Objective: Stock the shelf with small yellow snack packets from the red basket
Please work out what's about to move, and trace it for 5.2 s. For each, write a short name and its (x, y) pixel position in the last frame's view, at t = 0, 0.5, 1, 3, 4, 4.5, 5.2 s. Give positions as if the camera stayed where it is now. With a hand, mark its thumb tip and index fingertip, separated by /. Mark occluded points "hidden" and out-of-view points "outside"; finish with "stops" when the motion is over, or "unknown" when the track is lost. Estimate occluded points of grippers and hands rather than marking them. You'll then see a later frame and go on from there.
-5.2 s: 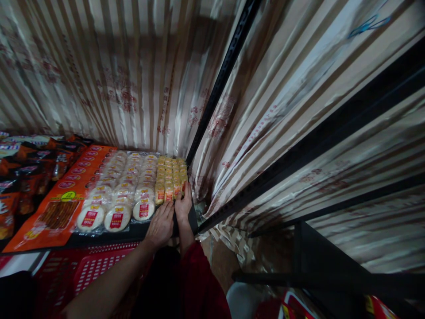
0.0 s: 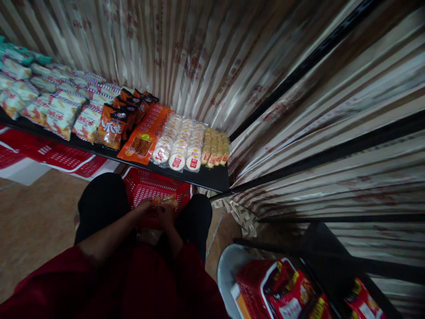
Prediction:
small yellow snack packet: (166, 203) (166, 203) (170, 203) (219, 173) (222, 165) stops

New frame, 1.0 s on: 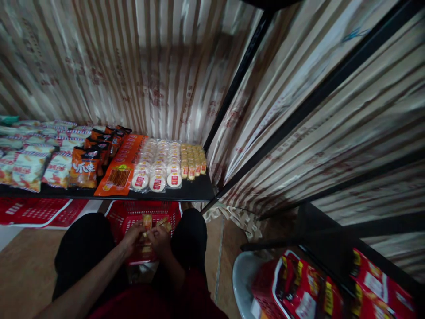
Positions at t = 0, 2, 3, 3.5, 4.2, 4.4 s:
small yellow snack packet: (158, 228) (199, 183) (201, 175) stops
left hand: (148, 232)/(149, 223) (196, 190)/(199, 184) (199, 183)/(199, 180) stops
right hand: (151, 233)/(149, 234) (198, 192)/(202, 184) (202, 182)/(203, 175) stops

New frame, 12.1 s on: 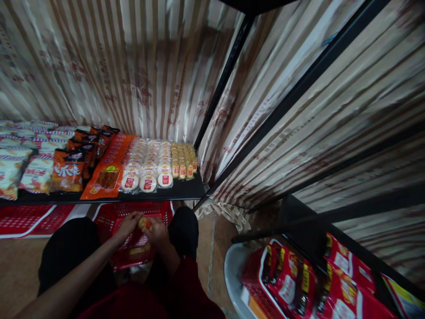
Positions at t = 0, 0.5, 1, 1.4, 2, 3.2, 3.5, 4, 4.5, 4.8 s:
small yellow snack packet: (145, 223) (149, 219) (156, 215) (163, 210) (178, 198) (197, 180) (198, 178) (198, 173) (198, 170) (198, 168)
left hand: (142, 214)/(143, 217) (146, 215)/(147, 209) (153, 210)/(154, 204) (162, 203)/(161, 200) (177, 196)/(177, 192) (188, 182)/(194, 178) stops
right hand: (143, 229)/(146, 219) (148, 224)/(151, 217) (154, 223)/(158, 211) (161, 216)/(165, 205) (177, 204)/(180, 196) (196, 186)/(200, 181) (197, 182)/(201, 178) (198, 178)/(201, 175) (198, 176)/(202, 170) (198, 175)/(199, 171)

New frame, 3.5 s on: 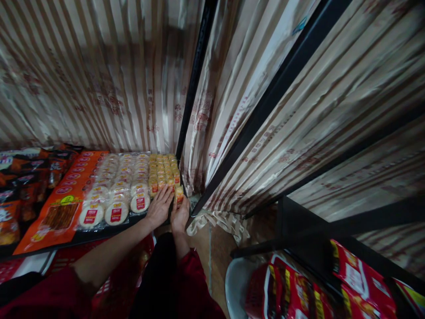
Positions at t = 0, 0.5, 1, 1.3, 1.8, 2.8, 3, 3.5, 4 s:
small yellow snack packet: (179, 195) (180, 189) (179, 184) stops
right hand: (178, 201)/(182, 195) (179, 195)/(183, 190) (179, 192)/(185, 184) (179, 191)/(181, 186) (179, 193)/(178, 188) (179, 195)/(178, 189) stops

